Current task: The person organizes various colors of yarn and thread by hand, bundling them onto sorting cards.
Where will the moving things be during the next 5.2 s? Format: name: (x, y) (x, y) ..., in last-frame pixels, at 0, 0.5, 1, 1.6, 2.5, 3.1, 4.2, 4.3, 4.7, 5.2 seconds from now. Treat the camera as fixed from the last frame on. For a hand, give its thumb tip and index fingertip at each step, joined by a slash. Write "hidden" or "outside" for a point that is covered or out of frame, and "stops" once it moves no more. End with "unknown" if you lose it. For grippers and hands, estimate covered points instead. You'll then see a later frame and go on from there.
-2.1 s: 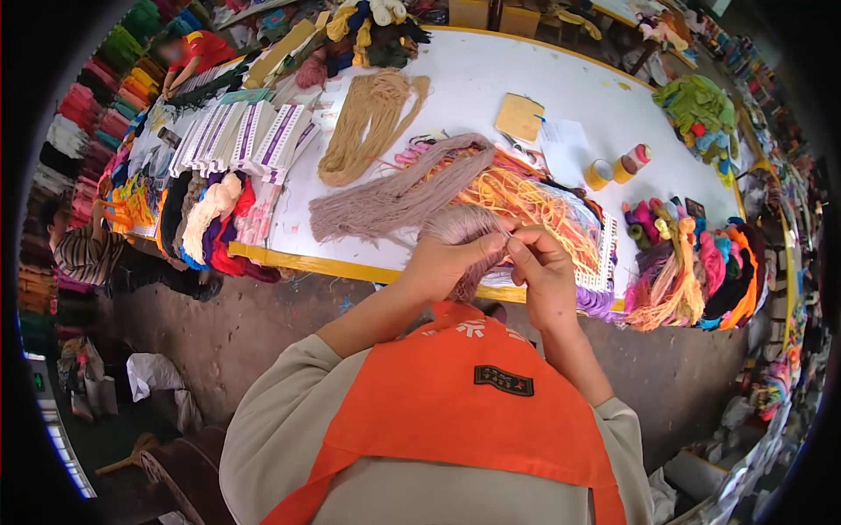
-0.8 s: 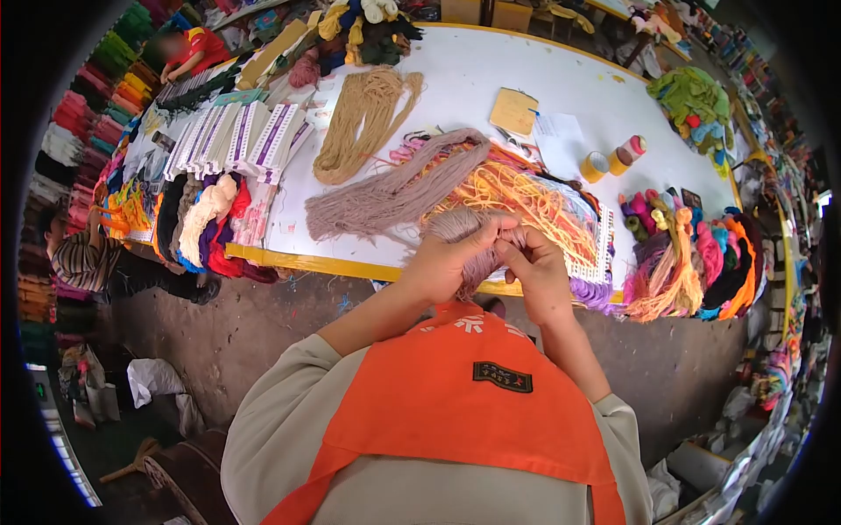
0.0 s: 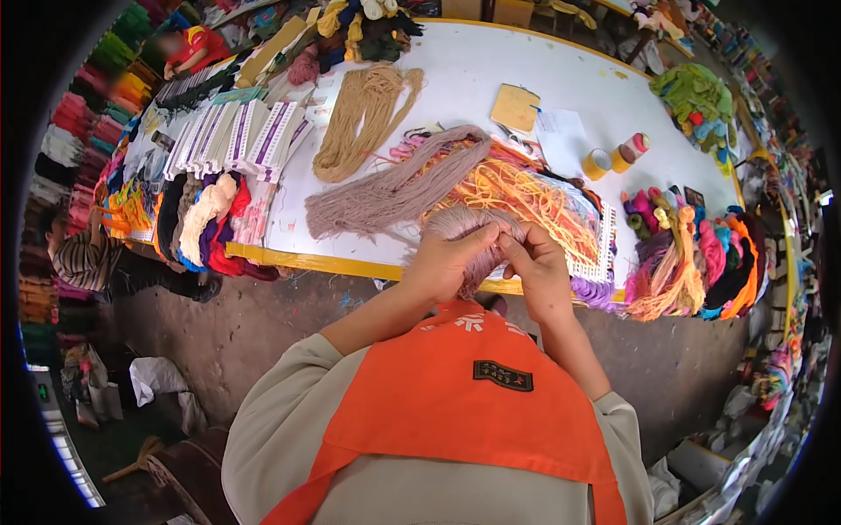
mauve yarn bundle: (468, 234) (446, 252) (356, 280) (516, 259) (508, 252) (505, 243) (497, 234) (496, 235) (502, 238) (504, 234)
left hand: (495, 225)/(506, 224) (423, 207)/(423, 226) (278, 240)/(270, 248) (535, 250)/(531, 253) (526, 248)/(524, 252) (509, 224)/(509, 226) (513, 212)/(527, 214) (511, 216)/(523, 217) (514, 213)/(534, 221) (524, 228)/(537, 224)
right hand: (507, 238)/(501, 238) (593, 251)/(583, 253) (699, 351)/(698, 348) (545, 253)/(544, 255) (542, 254)/(541, 252) (537, 262)/(541, 254) (524, 235)/(521, 231) (527, 233)/(523, 231) (538, 233)/(532, 235) (534, 233)/(532, 234)

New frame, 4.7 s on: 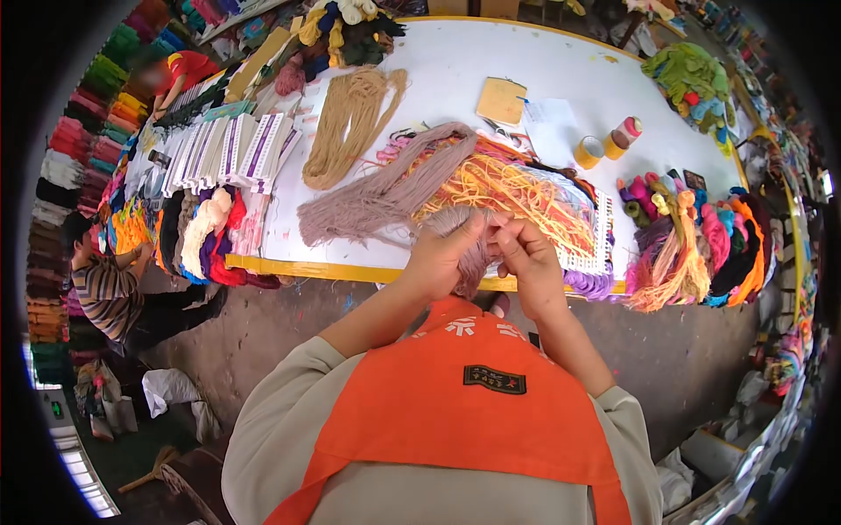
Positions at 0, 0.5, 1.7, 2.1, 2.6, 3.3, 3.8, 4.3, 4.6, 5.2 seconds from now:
mauve yarn bundle: (467, 239) (470, 235) (471, 229) (462, 223) (371, 256) (498, 248) (509, 247) (518, 237) (515, 243) (424, 224)
left hand: (476, 213)/(500, 220) (491, 227)/(506, 222) (492, 212)/(507, 208) (480, 204)/(487, 214) (297, 209)/(307, 207) (536, 246)/(532, 251) (523, 243)/(520, 245) (535, 229)/(535, 236) (531, 246)/(531, 248) (413, 173)/(417, 186)
right hand: (506, 231)/(500, 234) (502, 232)/(501, 233) (501, 224)/(500, 222) (507, 232)/(501, 236) (670, 333)/(668, 331) (544, 249)/(543, 249) (543, 249)/(543, 247) (539, 252)/(538, 248) (538, 253)/(539, 247) (535, 261)/(542, 251)

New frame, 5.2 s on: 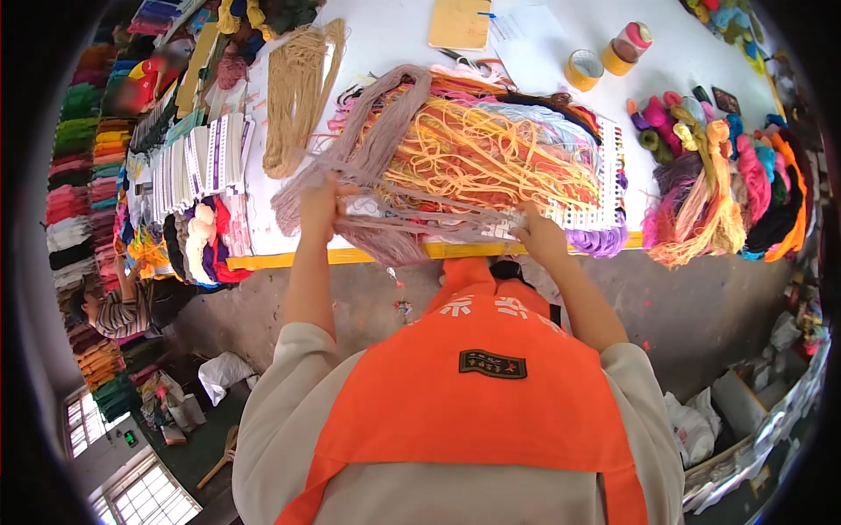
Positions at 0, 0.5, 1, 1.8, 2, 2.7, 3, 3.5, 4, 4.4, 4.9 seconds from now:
mauve yarn bundle: (361, 223) (381, 270) (355, 294) (363, 297) (366, 299) (367, 289) (351, 271) (369, 268) (449, 213) (456, 212) (458, 202)
left hand: (332, 170)/(345, 179) (368, 239)/(403, 217) (367, 284)/(389, 272) (356, 276)/(389, 268) (351, 278)/(387, 271) (377, 278)/(399, 265) (296, 226)/(292, 238) (338, 219)/(348, 217) (523, 216)/(523, 218) (513, 219)/(510, 223) (516, 204)/(518, 207)
right hand: (514, 230)/(524, 215) (438, 268)/(444, 257) (387, 300)/(389, 295) (401, 288)/(400, 283) (403, 286)/(403, 281) (404, 291)/(406, 296) (632, 263)/(625, 265) (671, 277)/(668, 274) (534, 217)/(537, 215) stops

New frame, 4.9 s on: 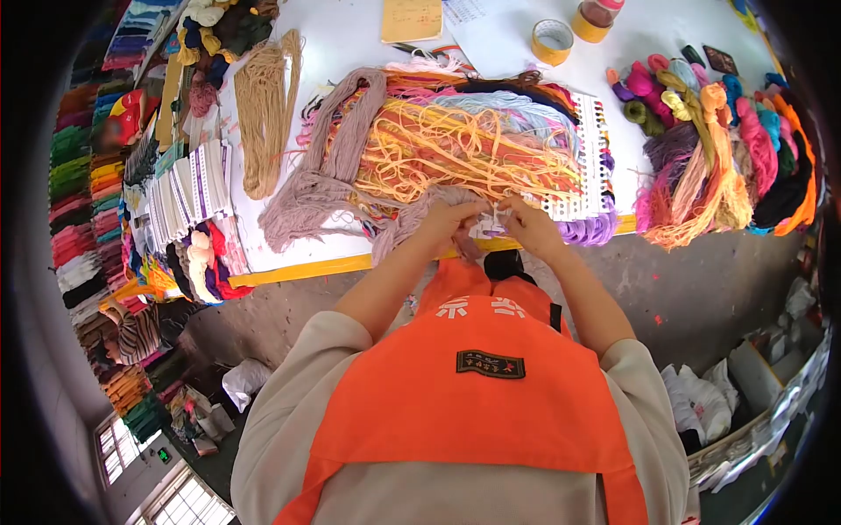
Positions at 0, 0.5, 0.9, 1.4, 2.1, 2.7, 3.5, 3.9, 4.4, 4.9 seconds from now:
mauve yarn bundle: (418, 213) (450, 211) (351, 222) (380, 269) (322, 330) (328, 337) (325, 350) (310, 357) (309, 345) (320, 264)
left hand: (480, 207)/(484, 210) (490, 216)/(492, 217) (302, 183)/(302, 187) (360, 233)/(393, 228) (321, 328)/(346, 317) (327, 340)/(353, 324) (312, 353)/(351, 337) (304, 363)/(324, 346) (277, 314)/(297, 325) (225, 204)/(231, 200)
right hand: (504, 220)/(505, 210) (500, 224)/(508, 214) (499, 227)/(510, 209) (430, 252)/(433, 241) (360, 333)/(355, 326) (356, 339)/(357, 336) (352, 347)/(354, 344) (336, 354)/(337, 352) (383, 358)/(385, 358) (690, 311)/(693, 308)

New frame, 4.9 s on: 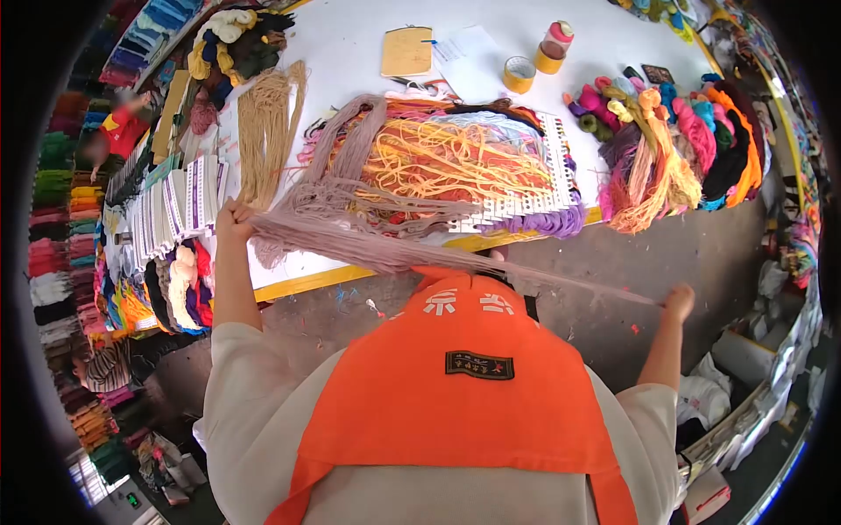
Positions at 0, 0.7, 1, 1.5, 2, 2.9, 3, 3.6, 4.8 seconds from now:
mauve yarn bundle: (335, 239) (422, 210) (426, 209) (419, 202) (429, 198) (370, 201) (361, 203) (421, 195) (438, 206)
left hand: (237, 191)/(245, 188) (498, 202)/(498, 209) (499, 205)/(499, 211) (478, 191)/(480, 196) (482, 189)/(484, 183) (305, 151)/(304, 157) (285, 149)/(289, 152) (413, 131)/(438, 141) (461, 179)/(489, 176)
right hand: (664, 272)/(666, 269) (509, 200)/(509, 199) (507, 200)/(510, 197) (507, 205)/(506, 200) (506, 207)/(510, 198) (503, 208)/(505, 199) (504, 207)/(506, 198) (553, 242)/(564, 231) (492, 190)/(490, 192)

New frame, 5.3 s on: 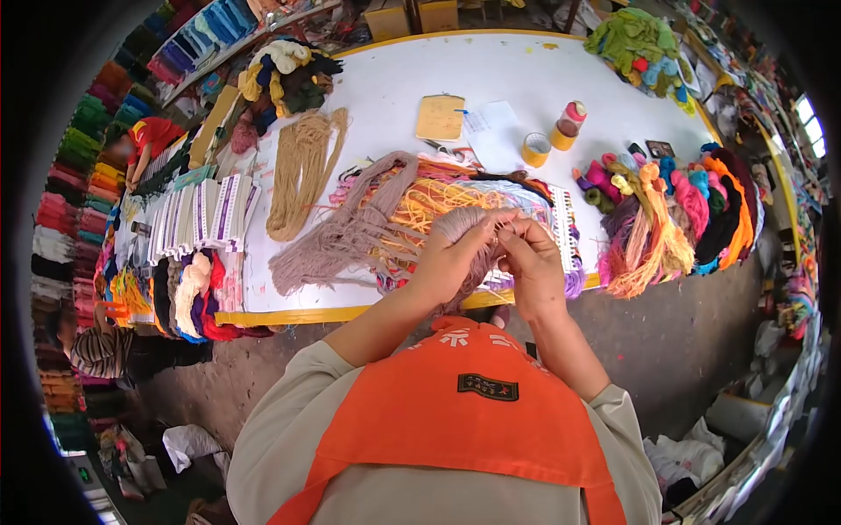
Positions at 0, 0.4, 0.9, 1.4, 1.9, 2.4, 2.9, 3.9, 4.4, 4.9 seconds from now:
mauve yarn bundle: (470, 239) (468, 237) (417, 235) (399, 230) (442, 247) (443, 249) (450, 237) (417, 232) (469, 212) (451, 218)
left hand: (492, 223)/(513, 216) (492, 224)/(503, 225) (326, 178)/(328, 184) (365, 185)/(376, 181) (515, 258)/(513, 263) (511, 264)/(510, 270) (512, 249)/(512, 253) (389, 191)/(393, 202) (485, 191)/(506, 195) (465, 200)/(482, 205)
right hand: (504, 234)/(503, 235) (511, 231)/(503, 236) (640, 268)/(639, 273) (671, 329)/(669, 326) (527, 258)/(527, 259) (525, 260)/(526, 259) (525, 260)/(524, 258) (523, 271)/(526, 257) (500, 214)/(500, 211) (495, 214)/(490, 214)

